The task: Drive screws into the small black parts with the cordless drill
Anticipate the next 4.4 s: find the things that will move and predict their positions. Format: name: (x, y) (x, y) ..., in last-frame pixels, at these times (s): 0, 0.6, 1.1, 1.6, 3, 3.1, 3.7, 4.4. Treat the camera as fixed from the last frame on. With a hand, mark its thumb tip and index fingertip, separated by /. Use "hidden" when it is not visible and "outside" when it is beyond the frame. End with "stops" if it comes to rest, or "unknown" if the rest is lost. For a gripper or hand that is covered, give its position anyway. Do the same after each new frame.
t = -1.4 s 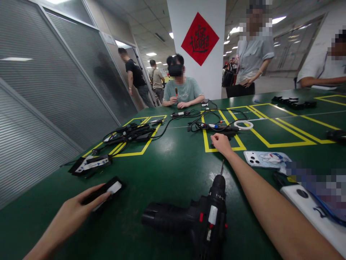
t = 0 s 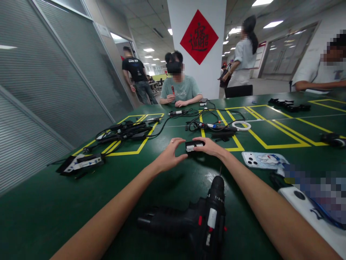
small black part with white label: (195, 147) (195, 146) (195, 147) hidden (193, 141) stops
black cordless drill: (197, 221) (197, 221) (196, 221) (185, 181) (232, 177) (231, 177) (226, 171) (225, 171)
left hand: (188, 158)/(188, 143) (185, 248)/(199, 199) (191, 240)/(201, 206) (196, 194)/(194, 178) (193, 142)/(196, 140) stops
right hand: (194, 149)/(192, 140) (194, 150)/(193, 139) (206, 133)/(201, 136) (228, 122)/(228, 111) (219, 176)/(213, 177) (219, 174)/(214, 176) (213, 169)/(210, 169) (212, 170)/(209, 170)

